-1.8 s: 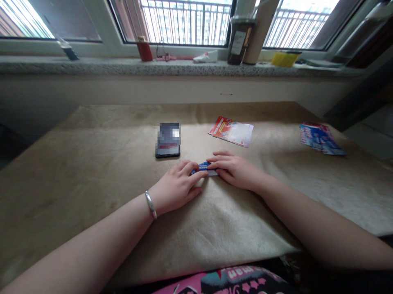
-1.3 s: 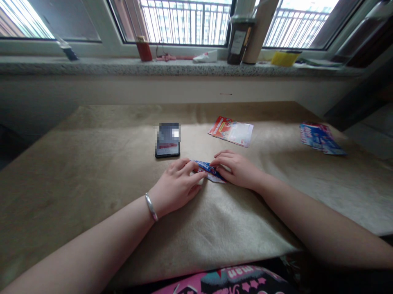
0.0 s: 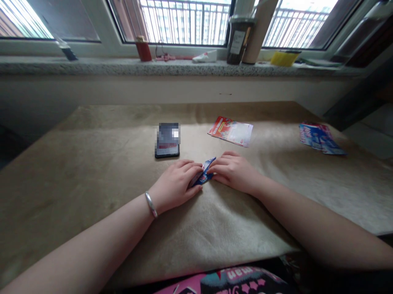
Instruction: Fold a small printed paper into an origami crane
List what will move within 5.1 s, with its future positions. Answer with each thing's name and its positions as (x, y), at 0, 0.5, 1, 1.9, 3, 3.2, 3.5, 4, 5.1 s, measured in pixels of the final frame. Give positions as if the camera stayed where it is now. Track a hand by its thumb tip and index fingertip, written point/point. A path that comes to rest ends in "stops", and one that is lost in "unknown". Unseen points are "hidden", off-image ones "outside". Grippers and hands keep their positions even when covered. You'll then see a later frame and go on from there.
left hand: (201, 187)/(204, 171) (198, 179)/(208, 170) (197, 178)/(201, 177) (200, 182)/(204, 178) (200, 183)/(205, 179) (200, 183)/(205, 179) (200, 182)/(204, 178) (201, 180)/(202, 179) (200, 172)/(197, 175)

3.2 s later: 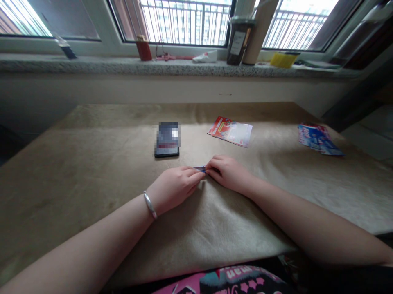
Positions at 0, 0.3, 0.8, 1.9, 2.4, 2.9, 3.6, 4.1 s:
left hand: (199, 182)/(204, 178) (199, 181)/(203, 178) (200, 180)/(202, 178) (199, 171)/(196, 175) (197, 172)/(193, 175) (197, 173)/(195, 174) (200, 177)/(205, 174) (202, 181)/(207, 175)

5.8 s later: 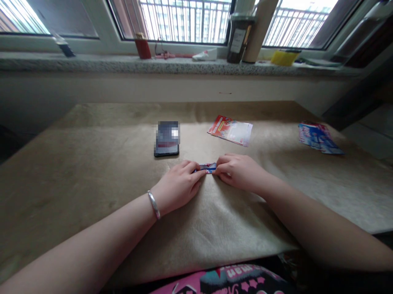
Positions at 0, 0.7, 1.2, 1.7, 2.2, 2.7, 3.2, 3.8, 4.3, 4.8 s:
left hand: (201, 180)/(208, 173) (198, 179)/(198, 178) (199, 179)/(199, 180) (199, 178)/(199, 176) (202, 179)/(208, 170) (200, 177)/(202, 177) (200, 175)/(203, 172) (199, 170)/(203, 169) (199, 170)/(202, 168) (198, 170)/(200, 167)
right hand: (220, 173)/(215, 176) (220, 173)/(218, 177) (219, 174)/(217, 177) (213, 172)/(211, 173) (210, 172)/(209, 170) (209, 170)/(208, 171) (209, 165)/(208, 167) (208, 164)/(207, 164) (208, 165)/(209, 164) (207, 169)/(208, 168)

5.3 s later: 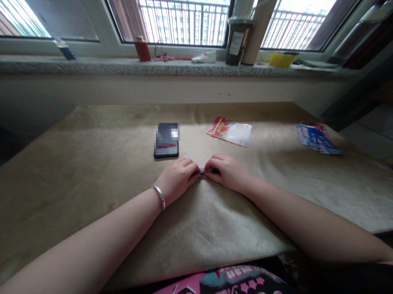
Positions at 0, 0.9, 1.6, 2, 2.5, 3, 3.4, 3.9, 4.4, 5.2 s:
right hand: (206, 174)/(207, 173) (206, 173)/(208, 174) (209, 173)/(210, 174) (213, 168)/(208, 172) (209, 177)/(208, 177) (206, 171)/(207, 172) (207, 172)/(208, 173) (205, 176)/(206, 174) (205, 176)/(207, 176) (209, 170)/(207, 171)

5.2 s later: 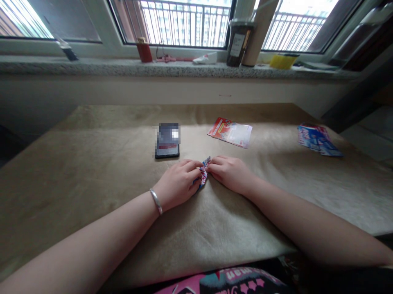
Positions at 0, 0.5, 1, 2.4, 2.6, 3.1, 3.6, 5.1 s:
left hand: (202, 179)/(204, 178) (201, 184)/(205, 180) (202, 188)/(210, 176) (202, 184)/(204, 177) (203, 184)/(204, 178) (201, 181)/(205, 179) (203, 182)/(202, 178) (201, 178)/(202, 179)
right hand: (209, 171)/(208, 172) (211, 173)/(207, 173) (211, 171)/(207, 171) (211, 175)/(208, 177) (210, 178)/(209, 180) (210, 181)/(208, 179) (211, 177)/(210, 180) (209, 179)/(208, 177)

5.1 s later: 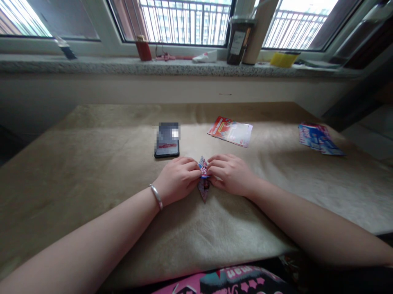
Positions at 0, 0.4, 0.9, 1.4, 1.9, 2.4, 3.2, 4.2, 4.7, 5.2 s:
left hand: (201, 177)/(202, 178) (203, 178)/(201, 176) (201, 176)/(202, 175) (200, 174)/(199, 175) (200, 171)/(199, 174) (201, 174)/(202, 167) (200, 177)/(205, 173) (194, 181)/(206, 177) (197, 185)/(210, 176) (191, 181)/(209, 178)
right hand: (209, 178)/(208, 177) (209, 175)/(208, 175) (210, 178)/(207, 176) (210, 174)/(209, 175) (207, 170)/(210, 173) (210, 168)/(213, 171) (210, 168)/(212, 165) (214, 175)/(210, 177) (212, 175)/(210, 177) (216, 175)/(211, 178)

